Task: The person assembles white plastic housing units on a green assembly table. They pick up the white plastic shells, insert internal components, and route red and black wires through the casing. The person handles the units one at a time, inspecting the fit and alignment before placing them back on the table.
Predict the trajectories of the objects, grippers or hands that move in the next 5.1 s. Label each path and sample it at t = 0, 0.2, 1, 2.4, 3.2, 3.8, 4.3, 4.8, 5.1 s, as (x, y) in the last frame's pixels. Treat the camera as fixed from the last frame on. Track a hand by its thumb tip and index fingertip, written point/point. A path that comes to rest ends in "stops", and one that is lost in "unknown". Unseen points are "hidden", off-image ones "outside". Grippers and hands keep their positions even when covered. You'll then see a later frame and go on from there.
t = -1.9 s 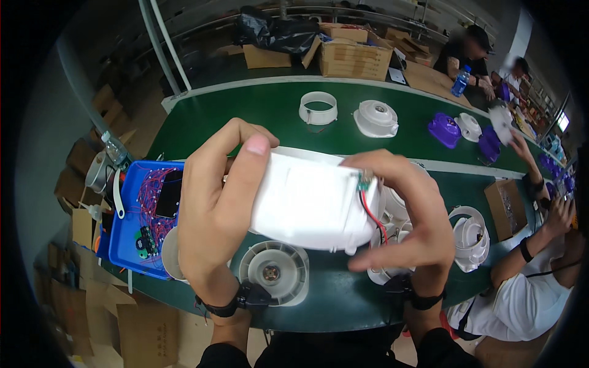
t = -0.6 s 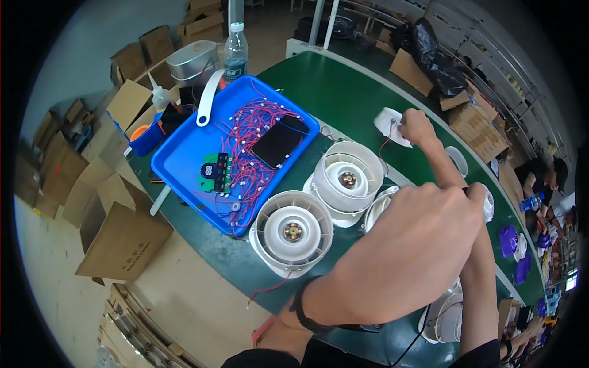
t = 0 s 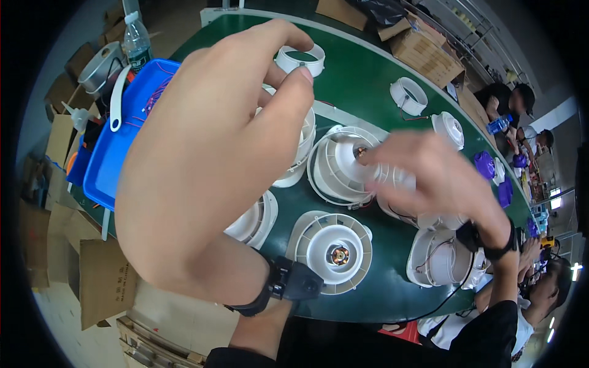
white vaned motor base: (333, 253) (333, 253) (338, 261) (343, 77) (380, 87) stops
white plastic ring shell with wires: (451, 260) (451, 260) (451, 260) (451, 260) (451, 260) (422, 269) (411, 263) (407, 269) (428, 238)
white vaned motor base: (429, 258) (429, 258) (429, 258) (429, 258) (429, 258) (436, 261) (459, 261) stops
left hand: (336, 76)/(338, 48) (381, 92)/(380, 63) (317, 90)/(318, 52) (466, 268)/(485, 220) (432, 258)/(448, 234) (437, 257)/(465, 217) (429, 236)/(452, 191) (424, 229)/(446, 187) (453, 230)/(469, 165)
right hand: (378, 184)/(369, 166) (355, 298)/(316, 261) (348, 299)/(303, 265) (338, 82)/(330, 52) (489, 253)/(489, 252) (403, 291)/(412, 280) (399, 305)/(404, 297) (387, 314)/(394, 305) (419, 300)/(425, 285)

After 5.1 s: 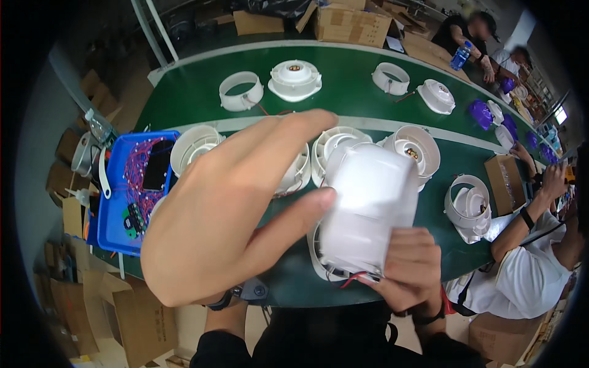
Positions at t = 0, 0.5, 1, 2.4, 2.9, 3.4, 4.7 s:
white plastic ring shell with wires: (368, 210) (346, 99) (334, 112) (333, 85) (350, 137) (356, 169) (306, 97)
left hand: (314, 201)/(320, 122) (333, 162)/(315, 33) (301, 66)/(305, 52) (351, 97)/(313, 22) (295, 72)/(296, 40) (240, 43)/(323, 59) (223, 57)/(229, 21)
right hand: (365, 281)/(364, 263) (408, 174)/(396, 162) (352, 178)/(361, 164) (367, 103)/(372, 112) (444, 150)/(416, 154) (516, 171)/(437, 168) (319, 157)/(341, 37)

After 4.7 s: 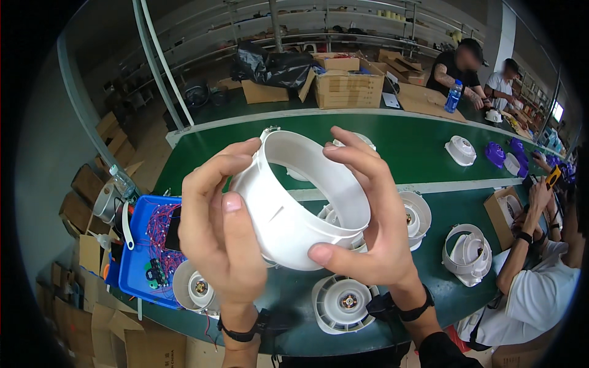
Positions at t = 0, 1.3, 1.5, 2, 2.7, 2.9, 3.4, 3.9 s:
white plastic ring shell with wires: (300, 200) hidden hidden (230, 151) stops
white vaned motor base: (345, 303) (345, 303) (345, 303) (345, 303) (343, 311) (344, 319) (297, 172) (281, 156)
left hand: (233, 198)/(232, 155) (164, 177)/(176, 165) (166, 177)/(177, 168) (176, 176)/(186, 168) (184, 177)/(191, 174) (182, 177)/(189, 174) (207, 223)/(206, 199) (180, 234)/(177, 202)
right hand: (309, 256)/(322, 155) (261, 170)/(240, 133) (249, 170)/(225, 142) (346, 290)/(328, 268) (351, 339)/(325, 305) (355, 347)/(327, 310) (301, 202)/(284, 149) (272, 169)/(269, 141)

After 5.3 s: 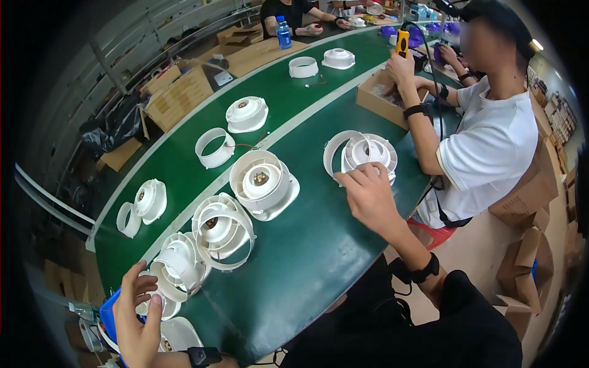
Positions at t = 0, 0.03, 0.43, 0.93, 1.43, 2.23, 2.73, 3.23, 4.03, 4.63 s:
white plastic ring shell with wires: (347, 156) (347, 156) (368, 159) (324, 238) (270, 255) (182, 276) (155, 271) (151, 261) (159, 283) (159, 292)
white vaned motor base: (370, 160) (371, 160) (370, 162) (328, 243) (299, 284) stops
left hand: (155, 297)/(142, 263) (156, 298)/(143, 264) (154, 296)/(140, 263) (165, 296)/(152, 260) (170, 296)/(152, 259) (160, 273)/(154, 268) (163, 273)/(156, 267) (164, 290)/(156, 291) (152, 294)/(143, 291) (149, 297)/(137, 286)
right hand: (351, 191)/(342, 180) (353, 189)/(344, 178) (364, 190)/(363, 186) (343, 274)/(340, 266) (310, 291)/(305, 277) (248, 280)/(236, 260) (186, 283)/(180, 255) (174, 289)/(174, 266) (168, 280)/(166, 271) (166, 279)/(164, 272)

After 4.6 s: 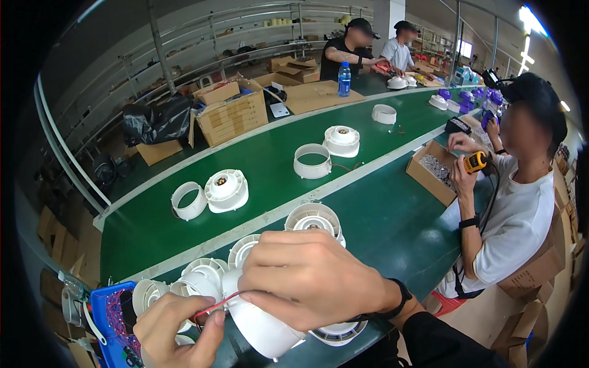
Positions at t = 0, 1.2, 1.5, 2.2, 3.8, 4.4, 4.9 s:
white plastic ring shell with wires: (262, 313) (231, 331) (229, 336) (218, 339) (196, 343) (190, 345) (148, 297)
left hand: (214, 314)/(203, 297) (205, 319)/(203, 304) (202, 319)/(199, 305) (193, 322)/(190, 308) (178, 326)/(172, 312) (172, 323)/(166, 313) (130, 300)/(116, 284)
right hand: (254, 297)/(256, 287) (219, 304)/(224, 297) (217, 305)/(217, 297) (205, 308)/(205, 301) (185, 314)/(185, 307) (177, 317)/(174, 301) (156, 321)/(166, 303)

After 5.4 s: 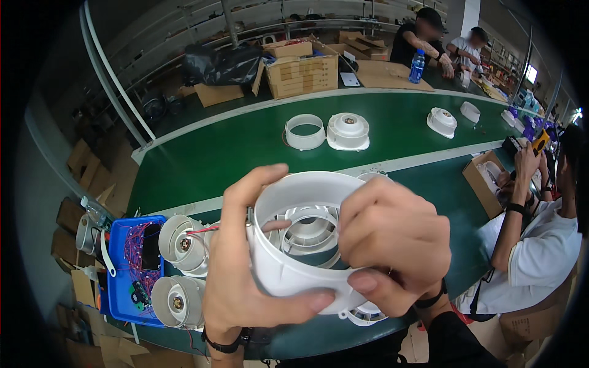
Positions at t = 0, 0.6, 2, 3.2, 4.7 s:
white plastic ring shell with wires: (311, 241) (285, 208) (327, 193) (332, 189) (260, 161)
left hand: (333, 294)/(262, 167) (224, 239)/(199, 167) (375, 297)/(222, 145) (382, 281)/(264, 132) (307, 284)/(294, 226)
right hand: (340, 285)/(356, 256) (320, 299)/(340, 122) (388, 297)/(392, 144) (424, 249)/(410, 158) (276, 155)/(273, 143)

